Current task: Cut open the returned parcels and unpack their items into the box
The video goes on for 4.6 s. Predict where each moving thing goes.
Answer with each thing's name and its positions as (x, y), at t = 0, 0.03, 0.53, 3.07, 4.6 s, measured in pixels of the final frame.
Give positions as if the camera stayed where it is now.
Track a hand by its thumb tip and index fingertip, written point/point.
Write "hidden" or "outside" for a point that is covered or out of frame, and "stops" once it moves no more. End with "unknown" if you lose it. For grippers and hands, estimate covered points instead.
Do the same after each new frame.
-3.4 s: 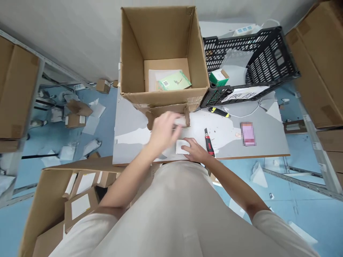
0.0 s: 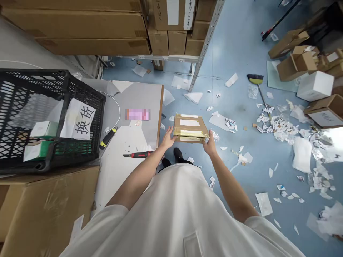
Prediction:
small opened cardboard mailer box: (190, 128) (190, 129) (176, 135) hidden hidden
left hand: (177, 137)/(173, 127) (176, 137)/(172, 126) (155, 163)/(151, 155) outside outside
right hand: (203, 140)/(208, 131) (204, 140)/(209, 131) (175, 141)/(172, 138) outside outside

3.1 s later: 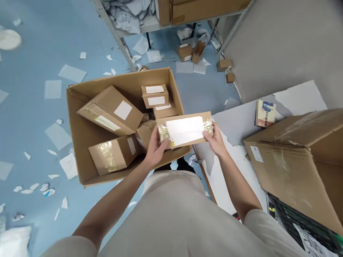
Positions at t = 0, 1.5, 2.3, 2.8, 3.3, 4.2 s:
small taped parcel with large white label: (185, 130) (221, 135) stops
large parcel with yellow tape and labels: (111, 111) (111, 111) (105, 112) (116, 108) (148, 100) (221, 110)
left hand: (168, 140)/(159, 124) (137, 137)/(134, 136) (115, 129)/(128, 128) (108, 134)/(105, 131) (135, 130)/(124, 119) (208, 127)/(198, 115)
right hand: (201, 132)/(205, 121) (174, 118)/(176, 107) (90, 105)/(93, 98) (138, 103)/(144, 93) (186, 105)/(188, 101) (249, 113)/(245, 108)

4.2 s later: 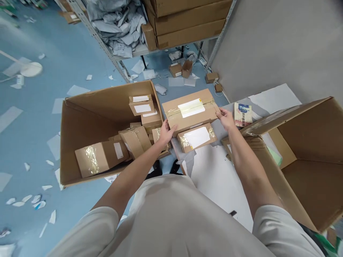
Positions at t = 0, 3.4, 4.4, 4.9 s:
large parcel with yellow tape and labels: (191, 111) (196, 128) stops
long taped cardboard parcel: (101, 157) (123, 138) (157, 187) (220, 214)
left hand: (177, 126)/(170, 116) (103, 140)/(101, 136) (109, 166)/(133, 151) (207, 195)/(214, 182)
right hand: (215, 112)/(214, 108) (122, 146)/(119, 140) outside/(176, 238) outside

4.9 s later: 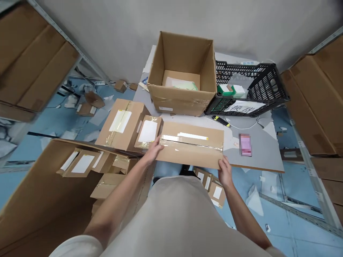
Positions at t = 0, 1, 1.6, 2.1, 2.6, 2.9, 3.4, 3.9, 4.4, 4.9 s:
long taped cardboard parcel: (191, 144) (189, 134) (188, 130) (192, 132) (191, 133) (193, 130) (192, 133) (192, 135) (193, 132) (191, 131)
left hand: (163, 146)/(165, 135) (171, 148)/(169, 141) (169, 123)/(167, 126) (174, 129)/(170, 128) (174, 147)/(170, 141) (173, 140)/(170, 137) (171, 127)/(170, 132) (169, 142)/(168, 135) (173, 137)/(169, 133) (172, 122)/(171, 127)
right hand: (220, 160)/(215, 155) (209, 153)/(209, 146) (212, 130)/(209, 136) (213, 131)/(212, 138) unknown

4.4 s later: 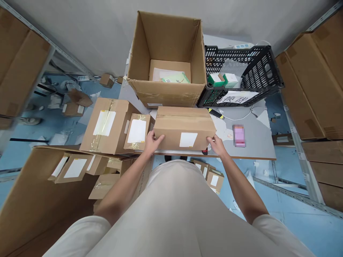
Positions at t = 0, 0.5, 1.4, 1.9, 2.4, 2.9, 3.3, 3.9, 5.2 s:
red and black utility knife: (205, 151) (205, 151) (205, 151) (205, 151) (205, 150) (228, 127) (170, 123) (168, 122) (224, 136)
left hand: (163, 136)/(160, 132) (162, 120)/(162, 125) (162, 139)/(160, 136) (164, 127)/(160, 126) (165, 129)/(155, 122) (175, 144)/(174, 135) (178, 143)/(174, 132) (177, 143)/(174, 132) (179, 143)/(170, 121)
right hand: (207, 137)/(206, 135) (206, 121)/(206, 128) (204, 141)/(204, 138) (205, 124)/(206, 132) (203, 143)/(207, 138) (222, 136)/(227, 129) (182, 126)/(172, 120) (177, 125)/(166, 123) (223, 140)/(223, 131)

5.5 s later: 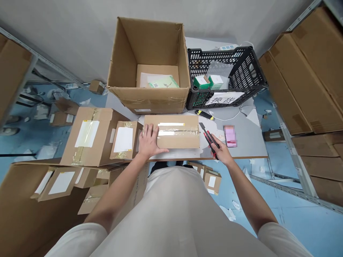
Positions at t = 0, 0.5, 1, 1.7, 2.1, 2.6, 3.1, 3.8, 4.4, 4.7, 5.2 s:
red and black utility knife: (210, 140) (206, 143) (205, 142) (207, 140) (206, 141) (209, 137) (207, 135) (204, 131) (199, 147) (196, 159) (205, 123)

